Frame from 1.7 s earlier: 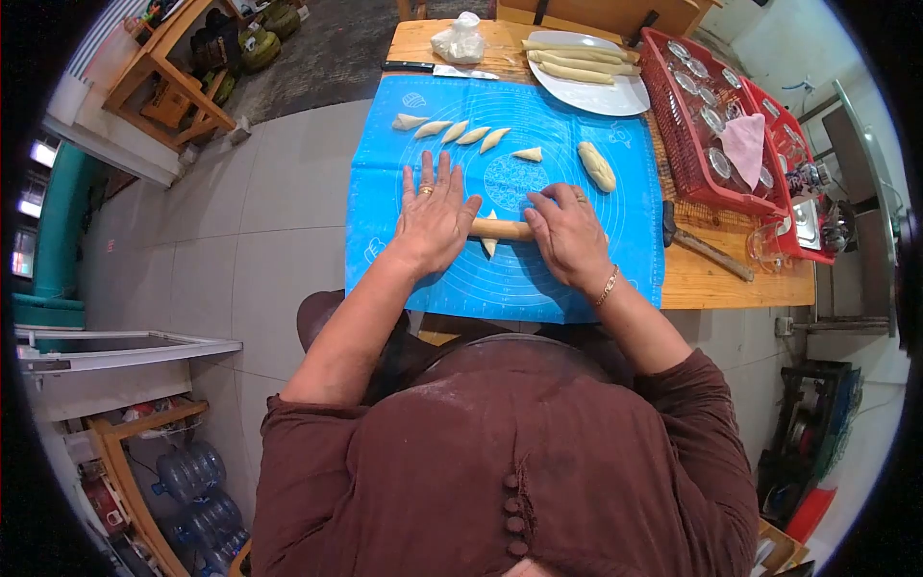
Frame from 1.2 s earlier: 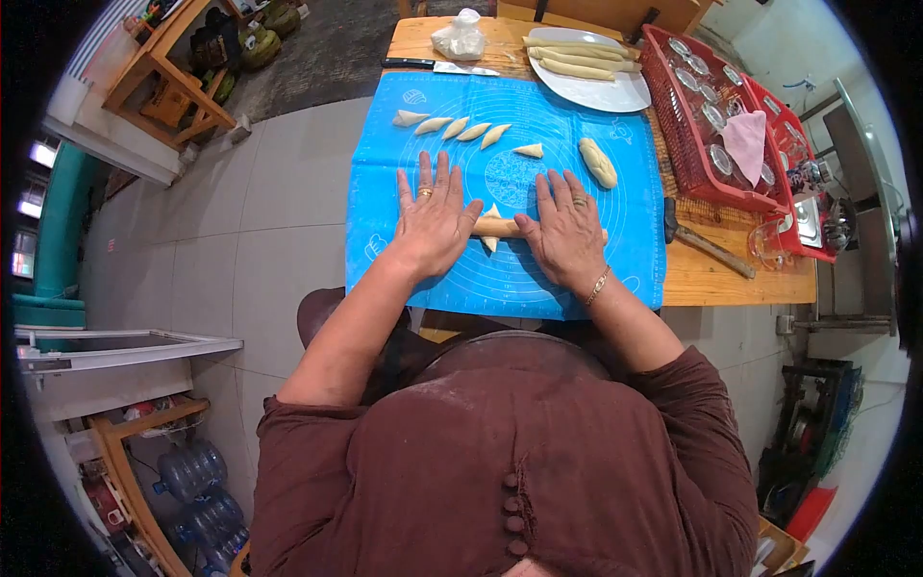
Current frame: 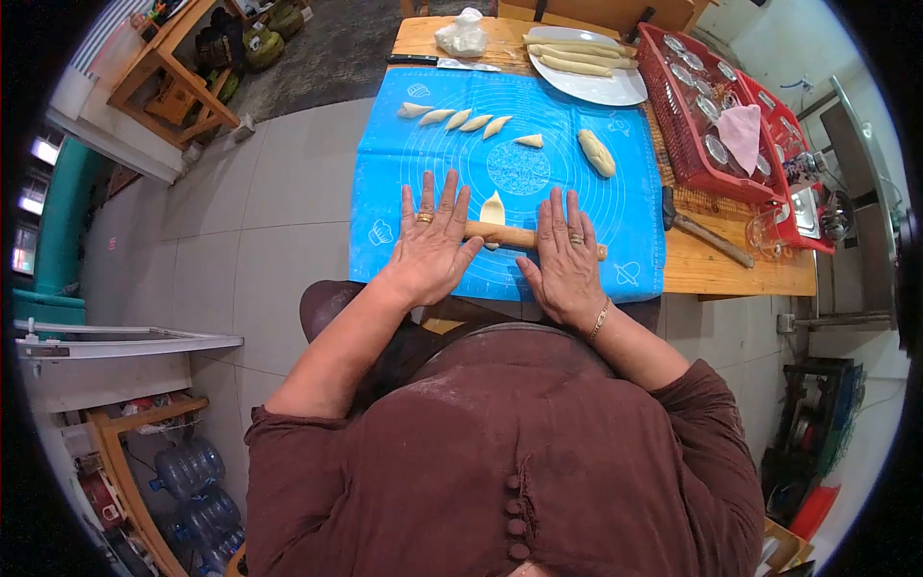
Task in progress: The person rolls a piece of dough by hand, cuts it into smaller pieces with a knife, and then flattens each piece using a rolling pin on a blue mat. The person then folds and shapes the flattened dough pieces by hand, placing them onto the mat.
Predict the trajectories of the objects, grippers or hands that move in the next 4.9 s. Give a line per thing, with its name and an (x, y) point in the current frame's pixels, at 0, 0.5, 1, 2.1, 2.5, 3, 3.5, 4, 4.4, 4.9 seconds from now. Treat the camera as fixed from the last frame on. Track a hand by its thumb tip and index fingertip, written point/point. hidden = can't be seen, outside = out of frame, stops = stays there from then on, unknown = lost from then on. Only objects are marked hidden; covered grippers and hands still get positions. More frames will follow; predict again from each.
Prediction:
wooden rolling pin: (509, 237) (509, 242) (503, 245) (508, 194) (508, 183) (517, 168) (509, 201) (508, 229) (503, 237) (496, 260)
right hand: (521, 258)/(547, 201) (526, 271)/(540, 215) (552, 256)/(536, 240) (536, 189)/(539, 174) (530, 171)/(542, 167) (550, 186)/(545, 162) (540, 215)/(530, 191) (551, 263)/(536, 235) (527, 238)/(533, 201) (536, 297)/(522, 254)

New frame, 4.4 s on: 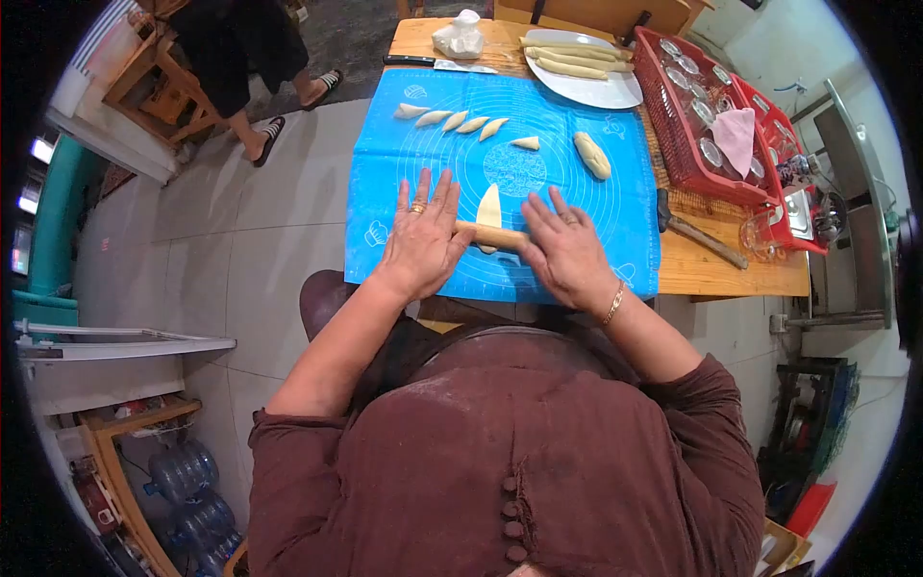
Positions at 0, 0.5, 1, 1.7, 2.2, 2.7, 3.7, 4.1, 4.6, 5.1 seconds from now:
wooden rolling pin: (500, 238) (493, 262) (510, 227) (564, 207) (566, 206) (572, 223) stops
small piece of dough: (489, 218) (489, 218) (489, 218) (491, 222) (490, 224) (490, 227) (492, 219) (505, 232) (489, 186) (477, 129)
left hand: (465, 226)/(452, 180) (453, 280)/(443, 223) (426, 199)/(430, 173) (490, 205)/(474, 198) (486, 204)/(469, 194) (487, 244)/(467, 234) (493, 227)/(480, 214) (515, 228)/(509, 223) (474, 189)/(474, 187) (452, 130)/(459, 126)
right hand: (525, 240)/(530, 202) (533, 298)/(519, 256) (552, 264)/(555, 242) (598, 249)/(605, 232) (593, 240)/(604, 220) (509, 212)/(496, 197) (501, 222)/(501, 210) (516, 228)/(524, 216) (510, 183)/(513, 189) (499, 119)/(496, 133)

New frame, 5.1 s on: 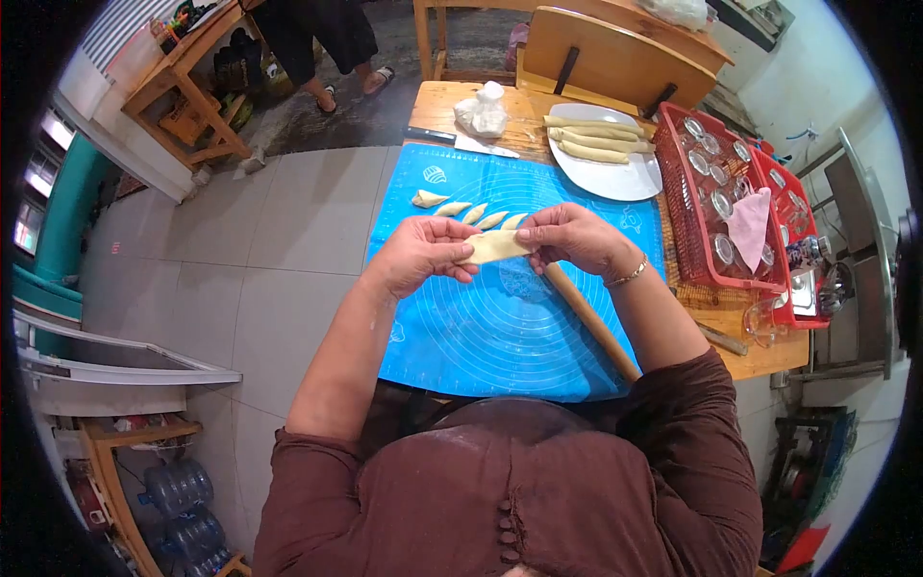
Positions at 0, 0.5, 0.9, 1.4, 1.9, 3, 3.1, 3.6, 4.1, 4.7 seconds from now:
wooden rolling pin: (584, 312) (584, 312) (584, 312) (584, 312) (575, 302) (593, 295) (592, 299) (596, 300) (601, 309) (586, 287)
small piece of dough: (496, 245) (453, 170) (444, 173) stops
small piece of dough: (427, 199) (427, 199) (427, 199) (429, 198) (418, 193) (497, 309) (499, 318) (524, 341) (537, 352) (500, 332)
left hand: (472, 245)/(479, 234) (436, 166)/(435, 159) (425, 171)/(421, 163) (422, 199)/(424, 187) (420, 206)/(411, 193) (499, 315)/(489, 298) (499, 309)/(493, 301) (505, 344)/(516, 317) (529, 348)/(528, 324) (501, 327)/(486, 320)
right hand: (519, 235)/(515, 246) (469, 172)/(471, 177) (468, 175)/(472, 173) (516, 196)/(515, 191) (581, 329)/(586, 301) (605, 338)/(614, 315) (607, 338)/(613, 316) (603, 325)/(606, 302) (581, 336)/(589, 303) (596, 334)/(602, 308)

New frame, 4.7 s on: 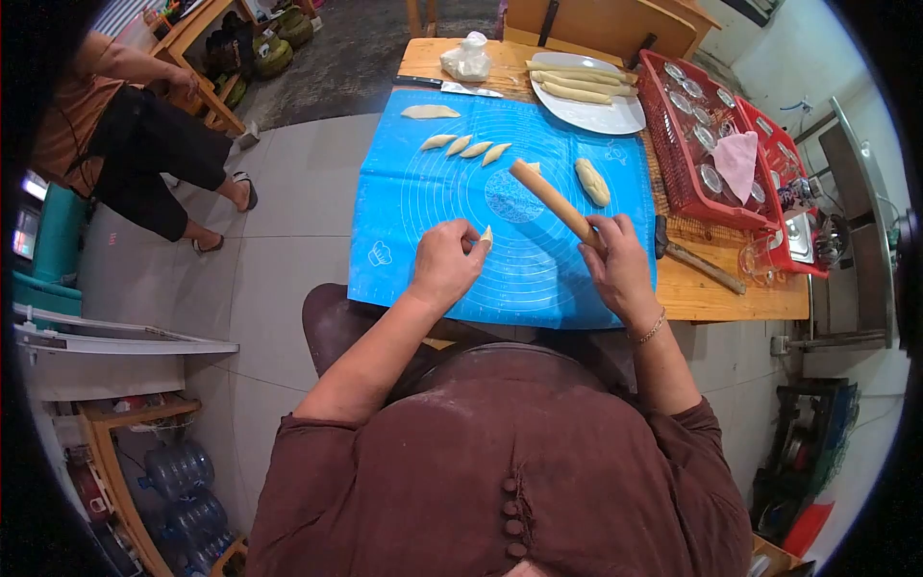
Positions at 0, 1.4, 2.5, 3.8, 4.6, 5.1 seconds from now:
wooden rolling pin: (575, 222) (507, 254) (508, 262) (511, 273) (530, 282) (601, 228)
small piece of dough: (485, 239) (486, 264) (486, 264) (486, 264) (482, 256) (484, 206)
left hand: (488, 246)/(472, 240) (469, 233)/(443, 186) (471, 247)/(442, 205) (481, 259)/(484, 229) (490, 244)/(483, 243) (483, 207)/(462, 200)
right hand: (584, 249)/(589, 222) (513, 245)/(541, 202) (513, 269)/(535, 215) (534, 285)/(530, 238) (560, 279)/(558, 271) (624, 254)/(637, 237)

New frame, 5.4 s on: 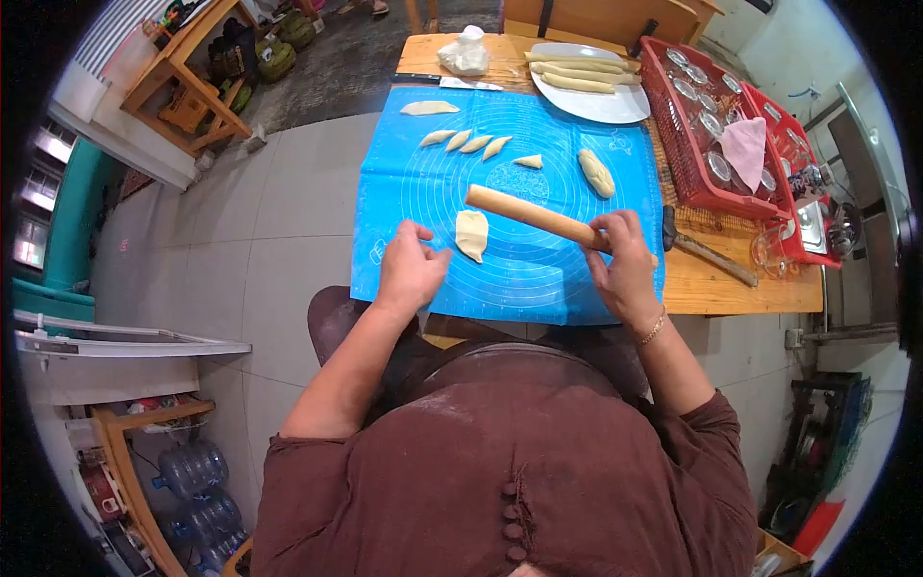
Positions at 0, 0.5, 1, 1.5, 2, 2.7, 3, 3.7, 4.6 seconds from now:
wooden rolling pin: (562, 226) (512, 232) (512, 243) (511, 266) (511, 277) (604, 244) (603, 239) (602, 248) (601, 246)
small piece of dough: (472, 234) (472, 234) (472, 234) (472, 234) (472, 234) (478, 248) (476, 249) (493, 242) (466, 245)
left hand: (441, 252)/(424, 241) (466, 225)/(461, 191) (472, 269)/(460, 220) (460, 317)/(462, 261) (458, 295)/(466, 263) (476, 231)/(478, 206) (471, 230)/(467, 220) (505, 244)/(489, 240) (446, 244)/(434, 234)
right hand: (591, 245)/(597, 226) (538, 239)/(520, 216) (537, 269)/(525, 224) (552, 302)/(531, 269) (540, 288)/(531, 268) (628, 280)/(634, 258) (626, 268)/(630, 248) (612, 266)/(617, 246) (611, 266)/(616, 246)

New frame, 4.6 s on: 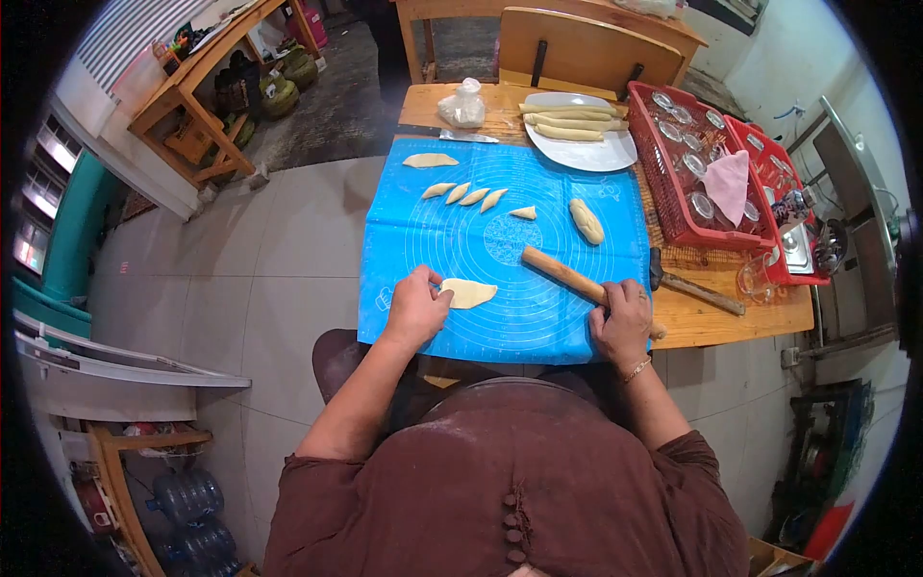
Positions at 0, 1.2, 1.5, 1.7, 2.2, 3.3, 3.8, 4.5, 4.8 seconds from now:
wooden rolling pin: (591, 290) (593, 291) (591, 291) (592, 290) (592, 290) (542, 284) (502, 293) (511, 266) (512, 249)
left hand: (447, 292)/(436, 282) (472, 289)/(464, 279) (475, 294)/(466, 287) (486, 293)/(473, 289) (468, 287)/(453, 267) (423, 279)/(412, 244) (471, 303)/(458, 262) (480, 246)/(472, 226) (434, 227)/(438, 218)
right hand: (601, 308)/(606, 289) (602, 308)/(606, 289) (602, 308)/(606, 289) (602, 308)/(606, 289) (601, 308)/(607, 289) (562, 301)/(559, 279) (514, 308)/(512, 282) (517, 256)/(522, 244) (514, 258)/(527, 250)

